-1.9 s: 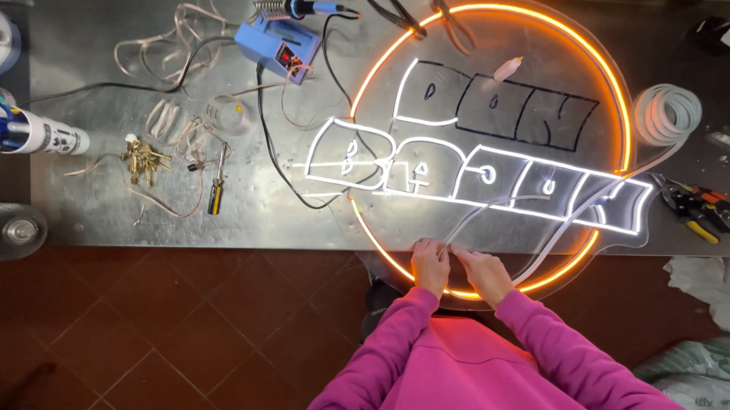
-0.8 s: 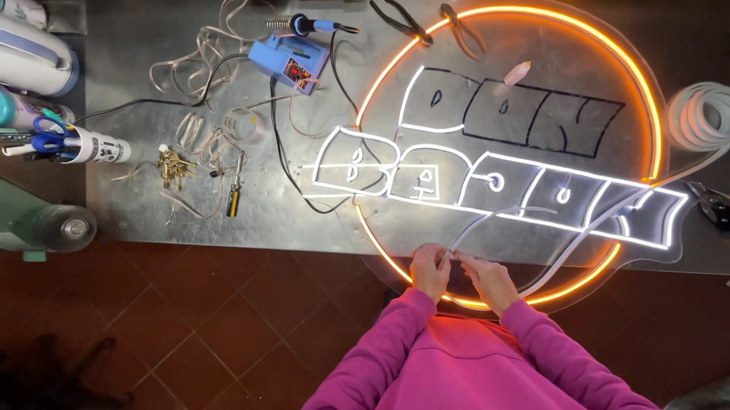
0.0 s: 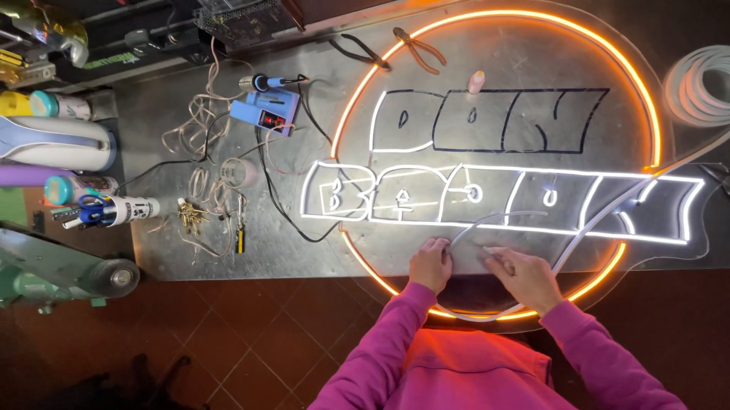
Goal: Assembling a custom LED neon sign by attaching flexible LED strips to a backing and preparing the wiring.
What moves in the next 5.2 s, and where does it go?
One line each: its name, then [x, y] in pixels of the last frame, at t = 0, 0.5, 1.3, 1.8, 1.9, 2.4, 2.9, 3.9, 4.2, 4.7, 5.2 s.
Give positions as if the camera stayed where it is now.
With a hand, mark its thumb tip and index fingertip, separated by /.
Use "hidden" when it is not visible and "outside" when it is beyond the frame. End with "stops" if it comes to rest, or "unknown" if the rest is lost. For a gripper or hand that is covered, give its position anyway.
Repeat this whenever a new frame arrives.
short white LED strip piece: [485, 219] [421, 129] [423, 81] [427, 87] [426, 89] [423, 87] [423, 85] [422, 89] [423, 89] [426, 89] [439, 90]
metal craft knife: [493, 255] [475, 146] [457, 103] [461, 99] [460, 99] [457, 98] [457, 98] [457, 97] [456, 98] [455, 95] [455, 91]
left hand: [448, 256]/[448, 245] [380, 136]/[384, 131] [396, 79]/[399, 82] [394, 81]/[399, 85] [393, 81]/[399, 86] [394, 86]/[397, 84] [392, 87]/[395, 82] [391, 91]/[395, 86] [392, 91]/[396, 85] [393, 99]/[401, 84] [438, 86]/[435, 87]
right hand: [490, 264]/[491, 253] [455, 161]/[464, 147] [450, 101]/[455, 99] [462, 95]/[461, 101] [461, 95]/[461, 100] [456, 97]/[456, 96] [455, 96]/[457, 97] [457, 101]/[458, 98] [457, 103]/[457, 96] [455, 100]/[454, 93] [453, 97]/[454, 89]

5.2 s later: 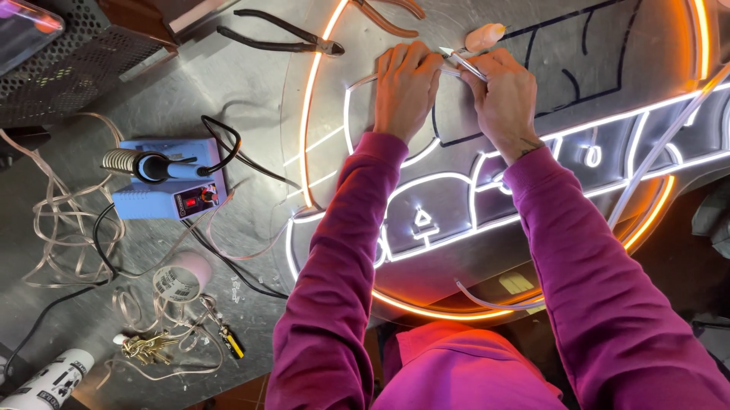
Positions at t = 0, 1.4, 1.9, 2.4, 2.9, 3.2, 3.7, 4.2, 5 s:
short white LED strip piece: [440, 68] [476, 258] [475, 260] [470, 258] [471, 259] [470, 258] [471, 255] [443, 301] [415, 407]
metal craft knife: [467, 65] [479, 273] [480, 277] [478, 276] [473, 268] [472, 263] [471, 258] [503, 263] outside
thin LED strip offcut: hidden hidden hidden hidden hidden hidden hidden [544, 303] outside
left hand: [439, 64]/[435, 66] [469, 266]/[465, 265] [470, 268]/[468, 265] [467, 266]/[466, 264] [467, 264]/[468, 265] [467, 264]/[467, 264] [472, 262]/[472, 263] [453, 299]/[446, 289] [399, 384]/[417, 394]
right hand: [465, 75]/[464, 61] [492, 285]/[476, 271] [495, 289]/[477, 275] [491, 289]/[477, 274] [488, 281]/[472, 266] [486, 277]/[470, 262] [484, 271]/[470, 259] [492, 266]/[490, 249] outside

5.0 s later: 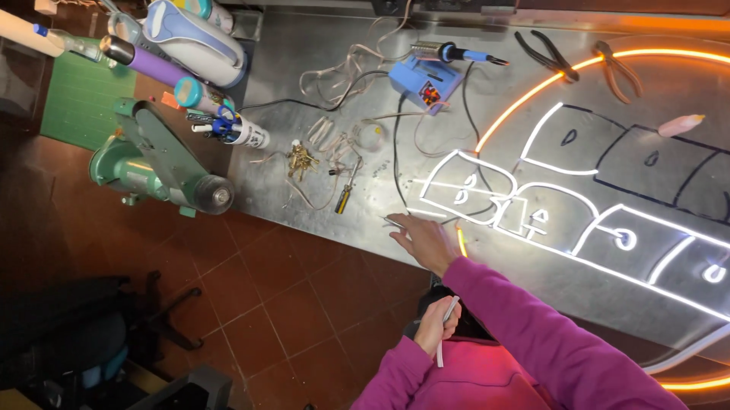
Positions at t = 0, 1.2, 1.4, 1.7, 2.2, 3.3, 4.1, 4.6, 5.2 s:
short white LED strip piece: [444, 325] [538, 285] [558, 288] [569, 289] [584, 305] [591, 298] [590, 296] [593, 301] [571, 315]
metal craft knife: [395, 223] [548, 298] [564, 304] [574, 305] [586, 317] [587, 309] [585, 306] [647, 331] [636, 324]
left hand: [447, 298]/[455, 315] [538, 292]/[556, 284] [563, 297]/[570, 293] [578, 300]/[587, 297] [590, 309]/[595, 308] [595, 305]/[595, 305] [593, 306]/[597, 302] [581, 307]/[600, 305] [587, 345]/[605, 316]
right hand: [395, 234]/[391, 217] [554, 311]/[557, 307] [569, 317]/[575, 319] [579, 317]/[586, 322] [590, 324]/[600, 336] [589, 316]/[597, 322] [588, 313]/[597, 325] [591, 327]/[606, 304] [589, 345]/[592, 351]

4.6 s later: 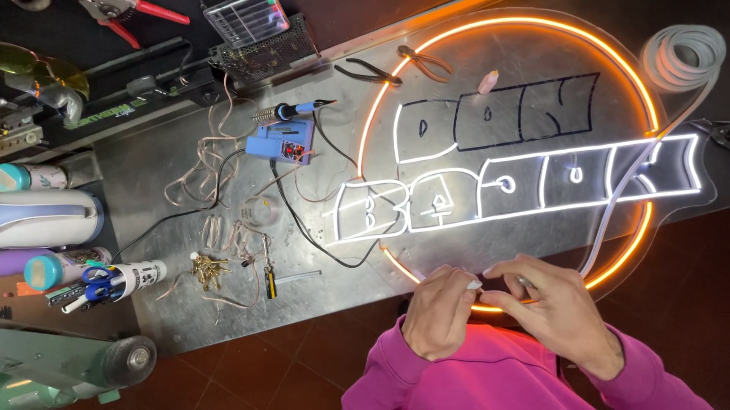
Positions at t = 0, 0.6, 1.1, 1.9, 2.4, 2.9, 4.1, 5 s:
short white LED strip piece: [472, 285] [471, 300] [457, 302] [475, 287] [477, 287] [479, 294] [479, 306] [490, 312]
metal craft knife: [521, 281] [516, 277] [498, 287] [502, 290] [501, 287] [502, 295] [515, 298] [522, 306]
left hand: [468, 295]/[477, 285] [492, 320]/[489, 289] [499, 317]/[503, 304] [489, 292]/[485, 280] [493, 290]/[487, 283] [496, 298]/[491, 291] [508, 304]/[501, 292] [515, 308]/[508, 302]
right hand: [488, 302]/[487, 276] [496, 316]/[502, 318] [493, 315]/[504, 305] [523, 304]/[509, 285] [522, 301]/[508, 286] [519, 306]/[503, 288] [533, 315]/[519, 294] [541, 323]/[527, 298]

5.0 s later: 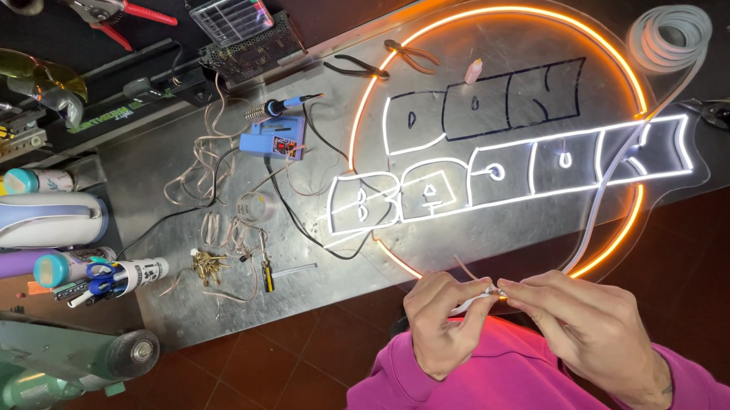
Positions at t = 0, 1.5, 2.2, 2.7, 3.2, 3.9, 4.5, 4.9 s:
short white LED strip piece: [470, 301] [467, 297] [469, 299] [470, 297] [468, 298] [472, 300] [484, 313] [488, 316]
metal craft knife: [501, 294] [510, 283] [511, 278] [507, 296] [506, 298] [509, 300] [503, 314] [506, 319]
left hand: [494, 296]/[487, 290] [495, 299]/[481, 282] [494, 299]/[482, 287] [495, 299]/[481, 287] [494, 299]/[483, 287] [498, 306]/[492, 293] [505, 327]/[486, 309] [505, 330]/[488, 312]
right hand: [520, 310]/[505, 285] [518, 291]/[492, 292] [523, 291]/[498, 282] [520, 312]/[498, 297] [519, 310]/[495, 302] [526, 315]/[501, 292] [519, 330]/[507, 300] [519, 332]/[501, 303]

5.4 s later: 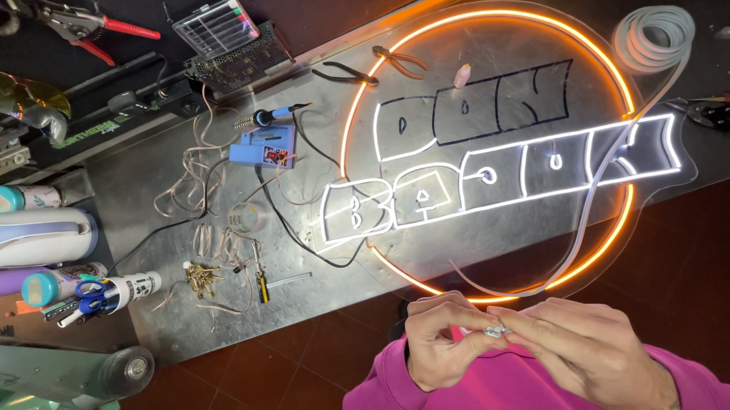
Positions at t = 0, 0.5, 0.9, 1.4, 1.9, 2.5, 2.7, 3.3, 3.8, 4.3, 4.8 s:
short white LED strip piece: [490, 331] [482, 329] [357, 292] [396, 292] [440, 274] [435, 241] [457, 248] [497, 263] [499, 265] stops
metal craft knife: [505, 330] [499, 326] [465, 302] [441, 278] [511, 254] [497, 271] [521, 258] [508, 268] [506, 271] stops
left hand: [507, 342]/[490, 325] [495, 340]/[486, 327] [360, 291]/[358, 289] [406, 297]/[382, 269] [435, 287]/[431, 278] [437, 240]/[453, 238] [465, 248]/[475, 256] [505, 266]/[508, 278] [505, 270]/[509, 276] [506, 275]/[504, 274] [504, 273]/[500, 269]
right hand: [518, 343]/[499, 312] [522, 344]/[494, 308] [472, 312]/[461, 298] [425, 295]/[432, 299] [483, 260]/[477, 266] [473, 283]/[468, 275] [527, 253]/[499, 251] [515, 273]/[523, 281] [510, 278]/[526, 282] [515, 284]/[529, 288] [513, 280]/[529, 292]

